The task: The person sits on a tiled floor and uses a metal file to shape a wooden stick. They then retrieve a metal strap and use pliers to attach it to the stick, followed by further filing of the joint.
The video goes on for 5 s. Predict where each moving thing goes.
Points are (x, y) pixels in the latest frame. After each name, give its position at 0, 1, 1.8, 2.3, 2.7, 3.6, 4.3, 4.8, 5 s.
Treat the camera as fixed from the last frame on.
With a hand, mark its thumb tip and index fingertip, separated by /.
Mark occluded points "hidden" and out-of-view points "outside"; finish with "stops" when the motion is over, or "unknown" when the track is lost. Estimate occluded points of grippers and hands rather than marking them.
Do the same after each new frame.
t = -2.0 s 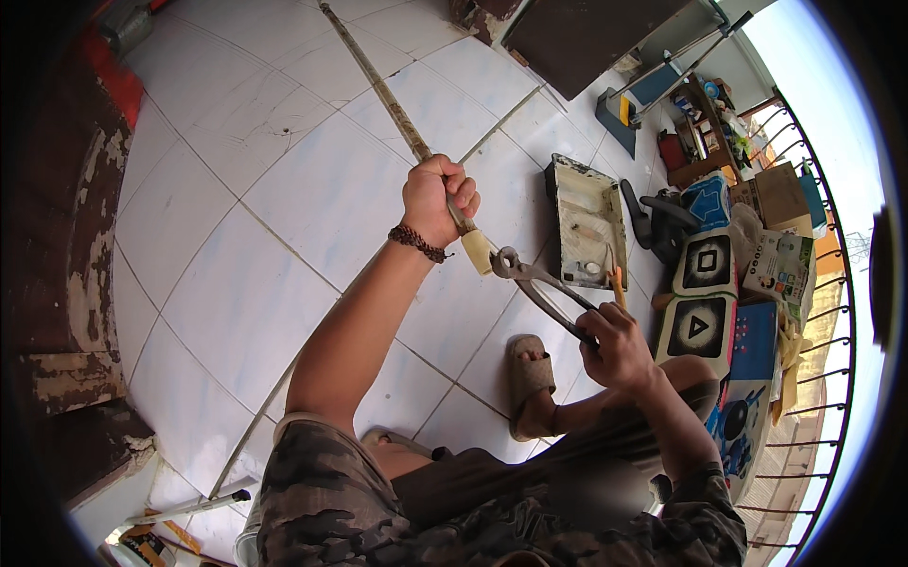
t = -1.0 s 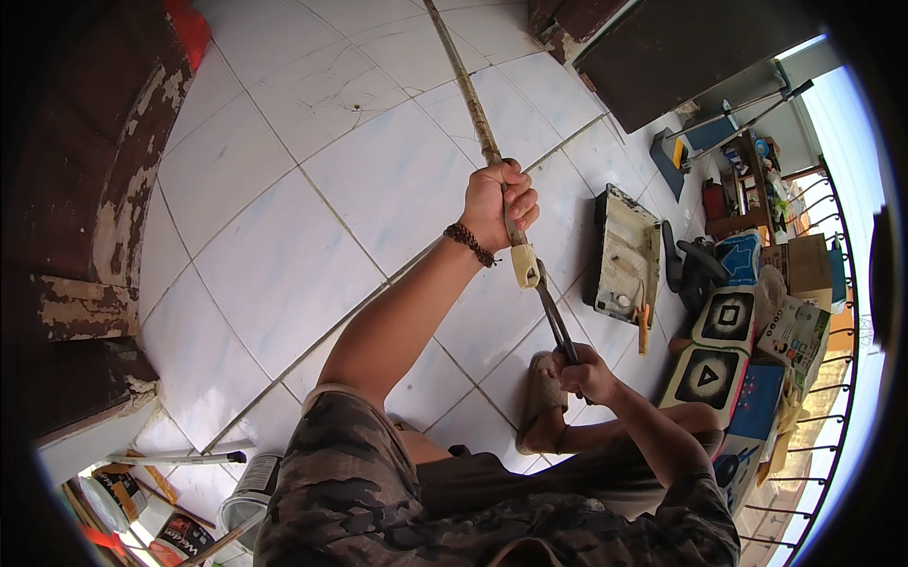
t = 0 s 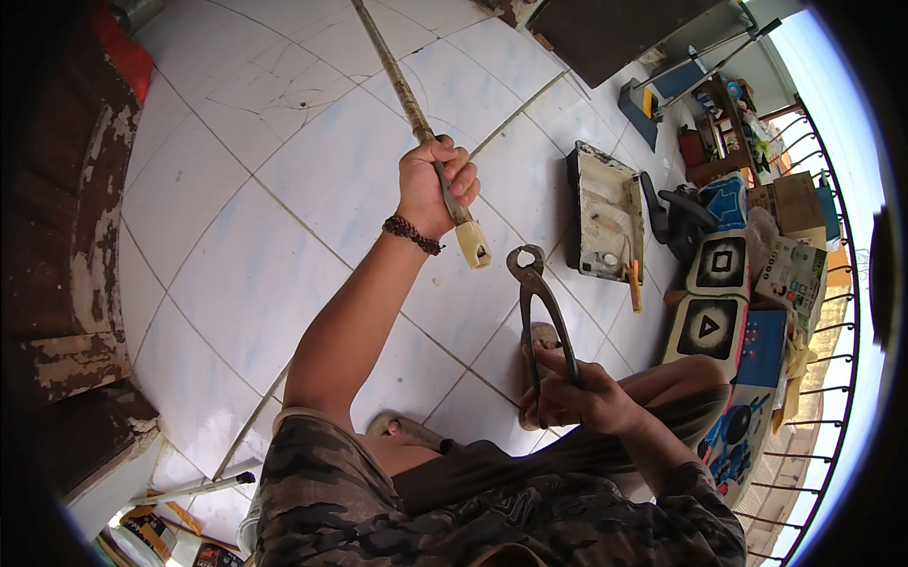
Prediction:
long stick with cream end cap: (417, 119) (417, 119) (439, 123) (441, 118) (440, 111) (424, 129) stops
metal pincer pliers: (541, 309) (523, 317) (531, 318) (539, 311) (541, 304) (519, 311) (516, 321) (538, 334) (556, 316)
left hand: (451, 148)/(436, 155) (452, 147)/(436, 157) (475, 153)/(463, 162) (480, 151)/(468, 161) (490, 136)/(480, 149) (475, 157)/(449, 170) (464, 142)/(445, 174) (470, 147)/(455, 168) (471, 144)/(456, 164)
right hand: (548, 392)/(527, 361) (536, 392)/(542, 334) (540, 385)/(550, 333) (547, 368)/(560, 339) (544, 359)/(558, 343) (547, 386)/(542, 363) (540, 390)/(551, 348) (542, 394)/(538, 370) (556, 382)/(560, 346)

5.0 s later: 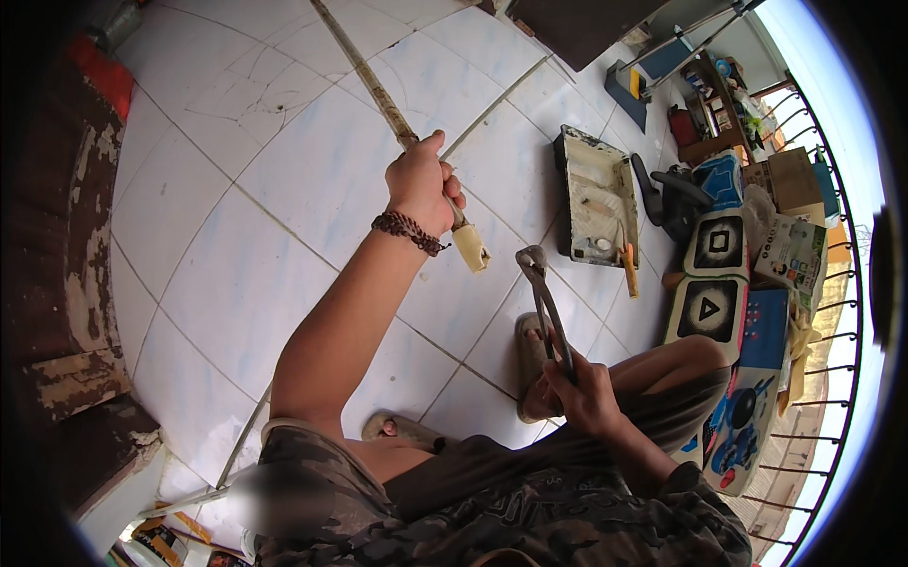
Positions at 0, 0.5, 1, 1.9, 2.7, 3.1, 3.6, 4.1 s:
long stick with cream end cap: (400, 126) (399, 121) (396, 141) (388, 151) (374, 162) (362, 172) (339, 173) (336, 165)
metal pincer pliers: (546, 306) (533, 288) (542, 296) (522, 280) (506, 288) (489, 307) (471, 315) (462, 341)
left hand: (444, 133)/(430, 155) (442, 133)/(439, 146) (434, 154)/(435, 169) (423, 168)/(421, 179) (415, 179)/(406, 195) (398, 190)/(377, 222) (379, 203)/(358, 228) (376, 199)/(358, 218)
right hand: (548, 374)/(551, 336) (547, 357)/(543, 305) (597, 368)/(581, 330) (628, 303)/(593, 273) (562, 269)/(600, 267) (551, 294)/(541, 290) (512, 312)/(497, 313) (469, 357)/(486, 380)

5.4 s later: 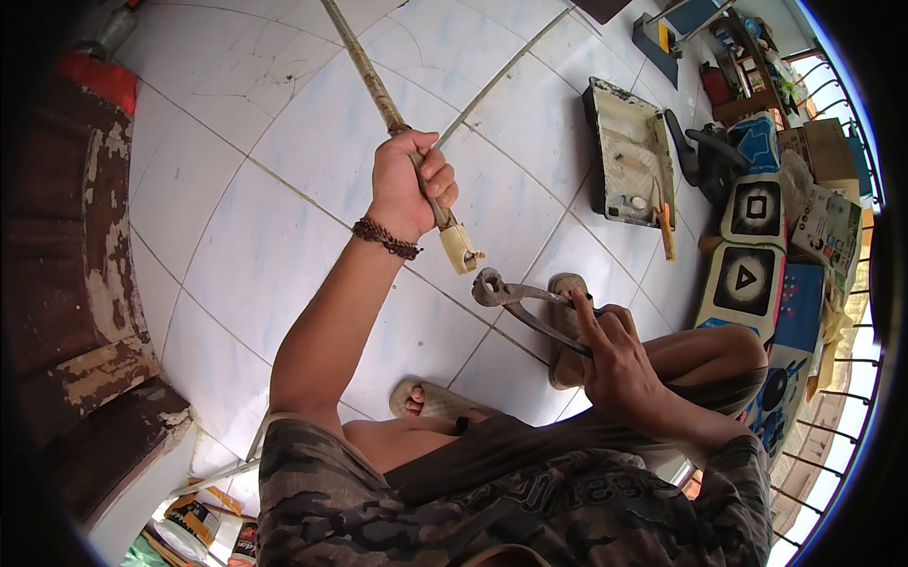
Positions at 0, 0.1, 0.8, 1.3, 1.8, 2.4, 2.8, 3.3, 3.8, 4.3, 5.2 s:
long stick with cream end cap: (392, 116) (397, 116) (421, 129) (423, 134) (423, 115) (428, 119) (426, 98) (467, 150) (502, 69) (585, 9) (571, 34)
metal pincer pliers: (528, 303) (527, 301) (560, 305) (533, 329) (565, 339) (529, 240) (542, 222) (612, 269) (634, 263) (684, 288) (688, 296)
left hand: (431, 134)/(412, 157) (438, 134)/(420, 154) (464, 155)/(469, 161) (468, 160)/(479, 165) (466, 122)/(453, 151) (463, 131)/(466, 153) (463, 193)/(485, 178) (528, 266)/(530, 261) (599, 187)/(584, 158) (648, 77)/(629, 85) (634, 92)/(614, 105)
right hand: (592, 354)/(580, 293) (588, 352)/(579, 292) (619, 369)/(614, 298) (608, 391)/(569, 341) (595, 393)/(584, 377) (534, 257)/(500, 257) (552, 257)/(522, 257) (612, 322)/(600, 312) (630, 313)/(617, 302) (696, 398)/(703, 371) (707, 412)/(718, 379)

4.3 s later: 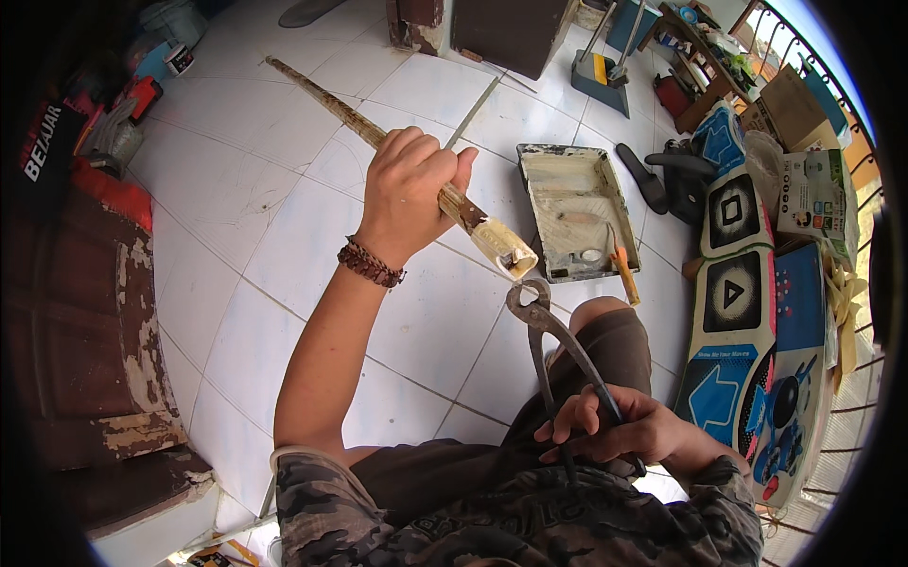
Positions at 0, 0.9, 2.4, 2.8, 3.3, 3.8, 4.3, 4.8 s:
long stick with cream end cap: (380, 139) (389, 159) (400, 189) (404, 165) (412, 167) (420, 151) (383, 147) (354, 172)
metal pincer pliers: (556, 352) (550, 360) (557, 371) (576, 342) (584, 340) (607, 298) (566, 320) (528, 371)
left hand: (468, 162)/(439, 185) (470, 179)/(444, 203) (473, 245)/(466, 253) (496, 217)/(485, 222) (532, 228)/(511, 238) (529, 214)/(524, 216) (493, 218)/(490, 219) (453, 249)/(449, 251)
right hand: (596, 459)/(585, 433) (604, 473)/(595, 441) (559, 442)/(565, 453) (584, 408)/(600, 410) (588, 411)/(598, 427) (621, 356)/(636, 353) (583, 379)/(574, 366) (547, 442)/(524, 406)

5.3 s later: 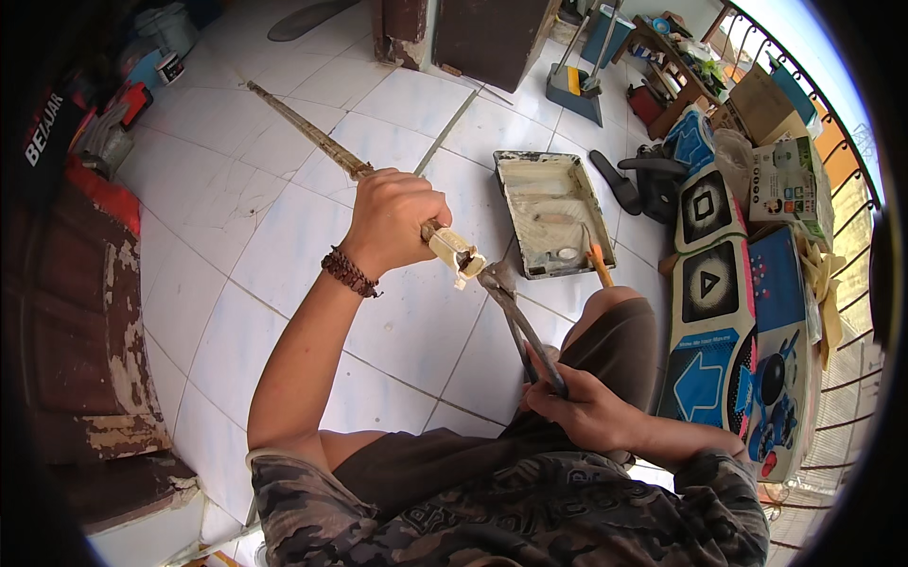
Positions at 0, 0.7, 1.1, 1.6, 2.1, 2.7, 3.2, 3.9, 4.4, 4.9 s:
long stick with cream end cap: (348, 162) (359, 162) (358, 160) (353, 158) (352, 190) (315, 236) (313, 264) (279, 270) (267, 263) (267, 263)
metal pincer pliers: (519, 323) (515, 326) (535, 314) (533, 331) (518, 350) (462, 383) (413, 344) (405, 343) stops
left hand: (443, 223)/(430, 227) (455, 197)/(441, 225) (455, 187)/(446, 215) (444, 183)/(420, 219) (436, 256)/(424, 263) (394, 292)/(380, 310) (361, 333)/(359, 340) (339, 337)/(341, 331) (287, 351)/(277, 353) (332, 418)/(323, 429)
right hand: (532, 399)/(526, 351) (516, 403)/(536, 340) (547, 380)/(565, 333) (539, 412)/(529, 390) (513, 402)/(509, 396) (455, 409)/(455, 403) (415, 377)/(431, 364) (444, 190)/(462, 180) (510, 133)/(512, 132) (505, 116)/(505, 114)

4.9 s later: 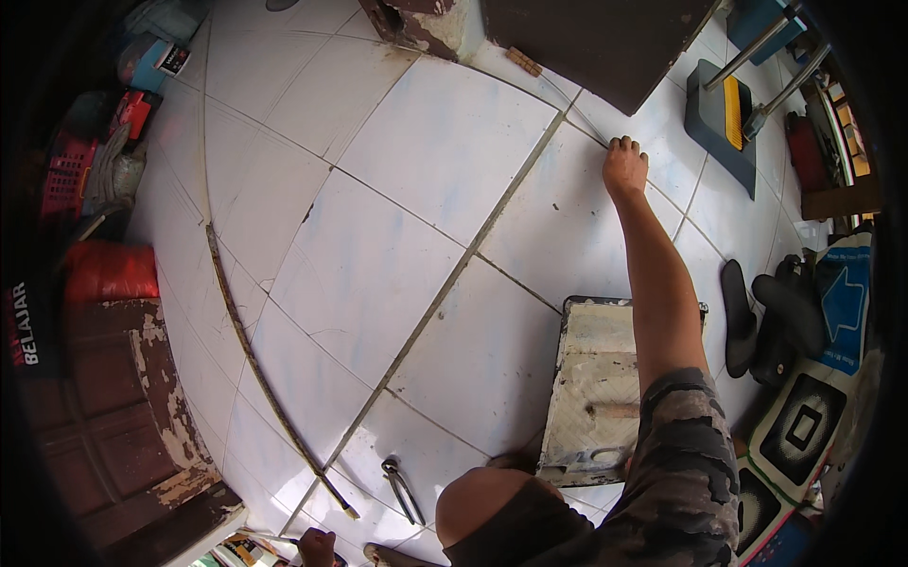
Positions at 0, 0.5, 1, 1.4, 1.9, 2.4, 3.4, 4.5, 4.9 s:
long stick with cream end cap: (264, 386) (264, 386) (264, 386) (264, 386) (296, 394) (289, 401) (318, 445) stops
flat saw blade with handle: (559, 94) (473, 408) (263, 498) (279, 496) (346, 506) (344, 545) outside outside outside
left hand: (332, 532)/(325, 536) (348, 453)/(331, 440) (333, 486)/(361, 489) (339, 461)/(364, 468) (326, 462)/(337, 469) (310, 469)/(324, 467) (305, 508)/(324, 511) stops
right hand: (614, 151)/(616, 145) (638, 303)/(643, 270) (272, 471)/(303, 427) (377, 523)/(376, 498) (382, 495)/(385, 494) (380, 539)/(373, 520) outside outside outside

